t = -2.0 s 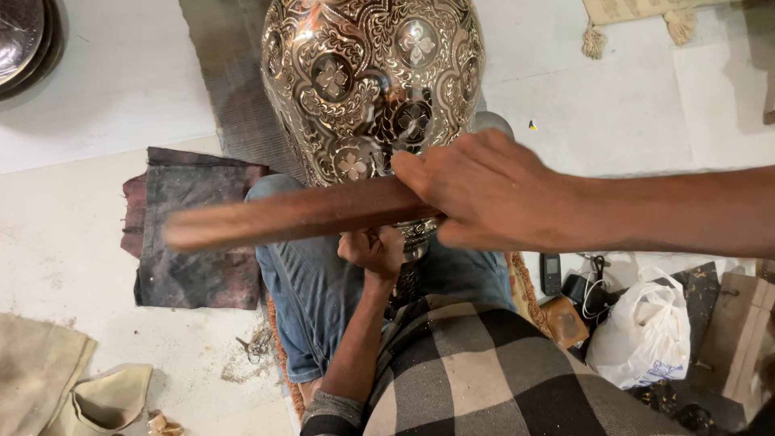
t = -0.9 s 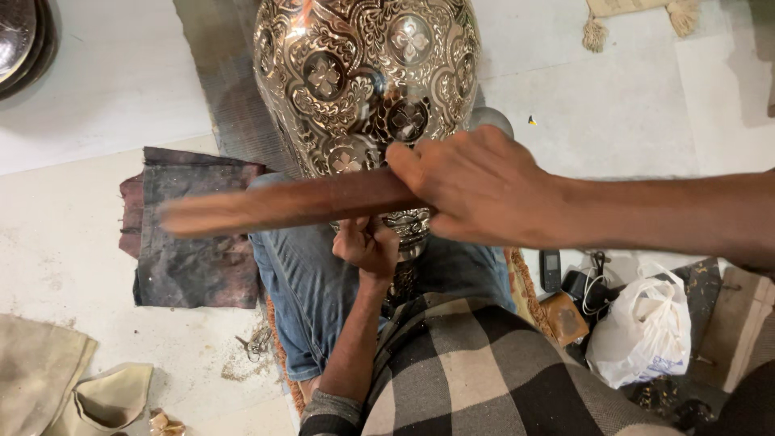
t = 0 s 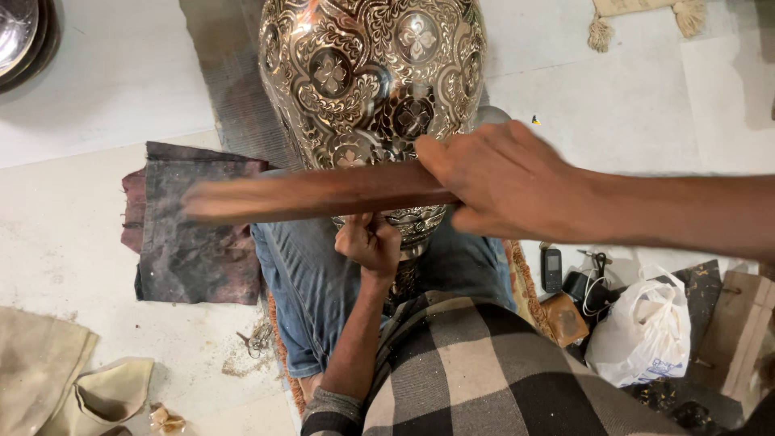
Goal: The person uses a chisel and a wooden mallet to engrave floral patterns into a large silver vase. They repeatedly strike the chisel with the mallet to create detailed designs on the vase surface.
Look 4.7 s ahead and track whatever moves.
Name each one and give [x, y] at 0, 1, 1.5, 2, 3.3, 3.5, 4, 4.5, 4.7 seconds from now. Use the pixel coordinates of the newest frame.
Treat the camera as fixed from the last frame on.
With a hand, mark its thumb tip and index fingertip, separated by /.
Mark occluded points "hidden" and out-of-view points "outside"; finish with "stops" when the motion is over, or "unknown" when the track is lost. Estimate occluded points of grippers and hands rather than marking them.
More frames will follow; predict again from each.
wooden mallet stick: [339, 191] [357, 219] [343, 129] [420, 165] [378, 225] [368, 221] [353, 206] [365, 216] [356, 200]
small metal chisel: [372, 224] [372, 243] [336, 209] [371, 204] [365, 245] [367, 242] [371, 229] [367, 235] [367, 227]
left hand: [368, 208]/[350, 180] [372, 239]/[364, 208] [359, 217]/[333, 195] [357, 210]/[357, 189] [361, 228]/[367, 215] [362, 229]/[368, 216] [360, 228]/[364, 212] [355, 229]/[357, 211] [353, 227]/[358, 210]
right hand: [472, 191]/[453, 166] [455, 208]/[440, 187] [425, 218]/[430, 191] [472, 247]/[474, 212] [473, 249]/[455, 212] [474, 249]/[459, 216] [468, 246]/[454, 212] stops

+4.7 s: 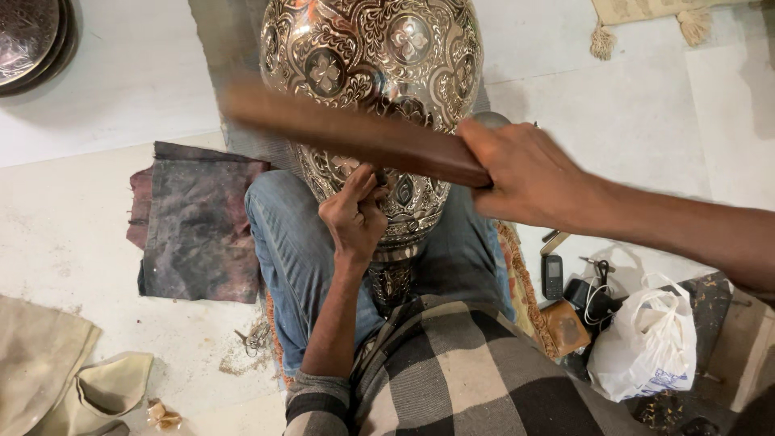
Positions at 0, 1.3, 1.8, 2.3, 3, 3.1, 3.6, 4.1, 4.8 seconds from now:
wooden mallet stick: [369, 137] [378, 158] [475, 117] [455, 205] [402, 144] [393, 177] [380, 174] [399, 147] [368, 184]
small metal chisel: [379, 179] [376, 187] [337, 176] [394, 192] [380, 193] [376, 202] [370, 203] [371, 200] [360, 210]
left hand: [364, 180]/[371, 158] [360, 184]/[360, 152] [359, 185]/[339, 158] [368, 201]/[386, 180] [356, 205]/[372, 179] [355, 207]/[371, 179] [348, 208]/[366, 187] [342, 216]/[362, 189] [335, 220]/[356, 192]
right hand: [485, 186]/[473, 152] [471, 183]/[462, 149] [436, 198]/[449, 181] [444, 254]/[457, 242] [475, 222]/[484, 202] [475, 227]/[479, 203] [465, 231]/[465, 202] [459, 238]/[458, 208] [445, 238]/[444, 206]

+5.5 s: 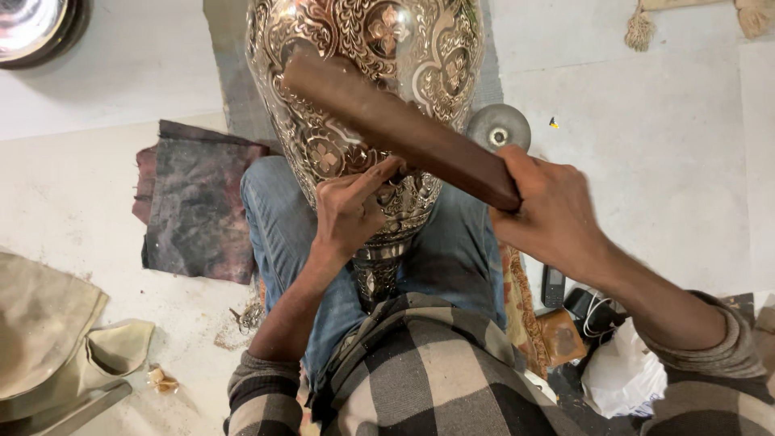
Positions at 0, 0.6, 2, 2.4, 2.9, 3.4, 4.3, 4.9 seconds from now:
wooden mallet stick: [406, 132] [416, 93] [401, 102] [371, 128] [329, 143] [359, 156] [367, 112] [409, 136]
small metal chisel: [398, 172] [385, 169] [380, 159] [371, 167] [368, 184] [370, 190] [387, 173] [408, 180]
left hand: [365, 189]/[393, 155] [361, 186]/[374, 156] [361, 168]/[373, 142] [359, 172]/[364, 141] [361, 180]/[359, 148] [363, 182]/[361, 151] [373, 191]/[376, 162] [387, 197]/[400, 166]
right hand: [494, 213]/[495, 179] [484, 199]/[490, 168] [478, 196]/[481, 170] [490, 180]/[483, 144] [479, 174]/[474, 148] [473, 184]/[468, 147] [500, 201]/[492, 171] [521, 211]/[522, 178]

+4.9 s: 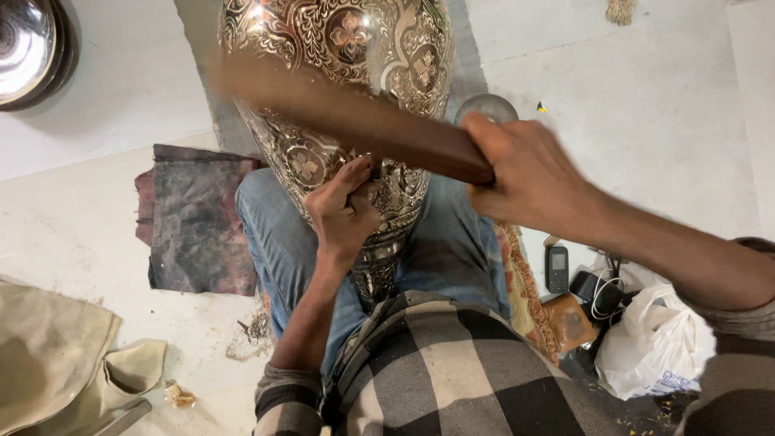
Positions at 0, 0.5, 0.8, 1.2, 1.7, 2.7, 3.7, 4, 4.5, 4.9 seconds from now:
wooden mallet stick: [363, 121] [383, 134] [401, 131] [425, 148] [474, 147] [469, 201] [470, 160] [491, 136] [489, 138] [519, 111]
small metal chisel: [374, 167] [387, 175] [398, 181] [405, 188] [411, 192] [367, 164] [407, 166] [408, 168] [406, 171] [400, 168]
left hand: [356, 186]/[364, 154] [360, 194]/[377, 160] [369, 200]/[390, 169] [376, 205]/[401, 178] [375, 204]/[406, 183] [371, 179]/[375, 155] [366, 175]/[409, 153] [373, 178]/[410, 156] [373, 178]/[406, 158] [362, 183]/[396, 158]
right hand: [484, 185]/[480, 152] [481, 197]/[482, 166] [490, 210]/[488, 175] [482, 220]/[484, 192] [481, 231]/[486, 211] [460, 260]/[471, 241] [501, 220]/[515, 209] [496, 218]/[502, 203] [489, 215]/[499, 200] [493, 208]/[500, 194]

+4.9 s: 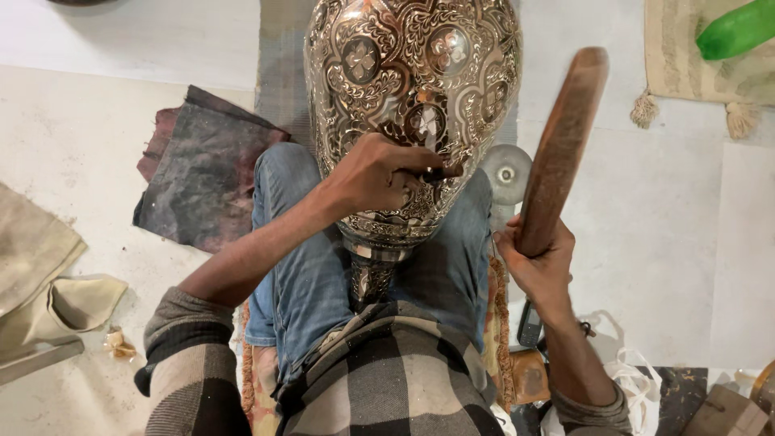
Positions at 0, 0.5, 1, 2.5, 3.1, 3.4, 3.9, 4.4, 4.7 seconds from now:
wooden mallet stick: [559, 157] [473, 152] [462, 134] [388, 148] [385, 166] [353, 160] [389, 169] [486, 244] [524, 213]
small metal chisel: [442, 173] [430, 172] [425, 170] [379, 192] [367, 204] [365, 204] [361, 201] [227, 188] [371, 157]
left hand: [400, 176]/[442, 163] [400, 174]/[429, 159] [389, 177]/[422, 158] [379, 188]/[388, 167] [375, 198]/[379, 165] [372, 197]/[377, 173] [374, 182]/[375, 169] [248, 190]/[228, 174] [373, 169]/[370, 144]
right hand: [509, 237]/[519, 227] [514, 224]/[527, 210] [519, 222]/[524, 192] [508, 199]/[502, 160] [489, 199]/[479, 159] [489, 198]/[479, 170] [497, 221]/[498, 187] [435, 271]/[454, 267] [445, 260]/[463, 245]

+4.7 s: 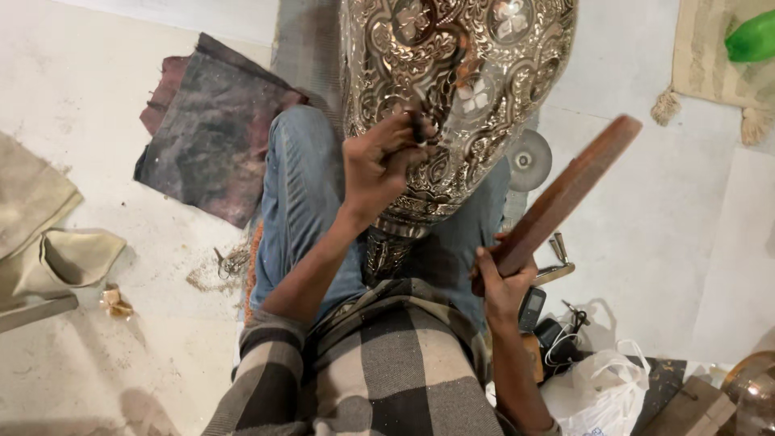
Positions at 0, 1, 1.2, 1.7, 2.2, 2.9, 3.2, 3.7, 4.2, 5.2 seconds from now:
wooden mallet stick: [562, 200] [489, 126] [487, 119] [480, 102] [482, 91] [491, 111] [491, 107] [505, 97] [486, 108] [525, 133]
small metal chisel: [418, 130] [445, 141] [445, 139] [449, 139] [453, 139] [458, 140] [460, 139] [466, 135] [460, 142] [464, 123]
left hand: [417, 142]/[419, 116] [425, 133]/[447, 113] [426, 133]/[445, 113] [424, 138]/[445, 117] [430, 140]/[449, 124] [428, 140]/[454, 125] [429, 140]/[456, 125] [432, 134]/[464, 117] [428, 138]/[459, 119] [452, 130]/[473, 104]
right hand: [477, 241]/[494, 227] [568, 211]/[573, 183] [565, 213]/[568, 183] [551, 209]/[568, 173] [552, 201]/[565, 171] [559, 210]/[566, 174] [548, 202]/[566, 168] [563, 200]/[571, 168] [566, 207]/[562, 160] [502, 216]/[519, 207]

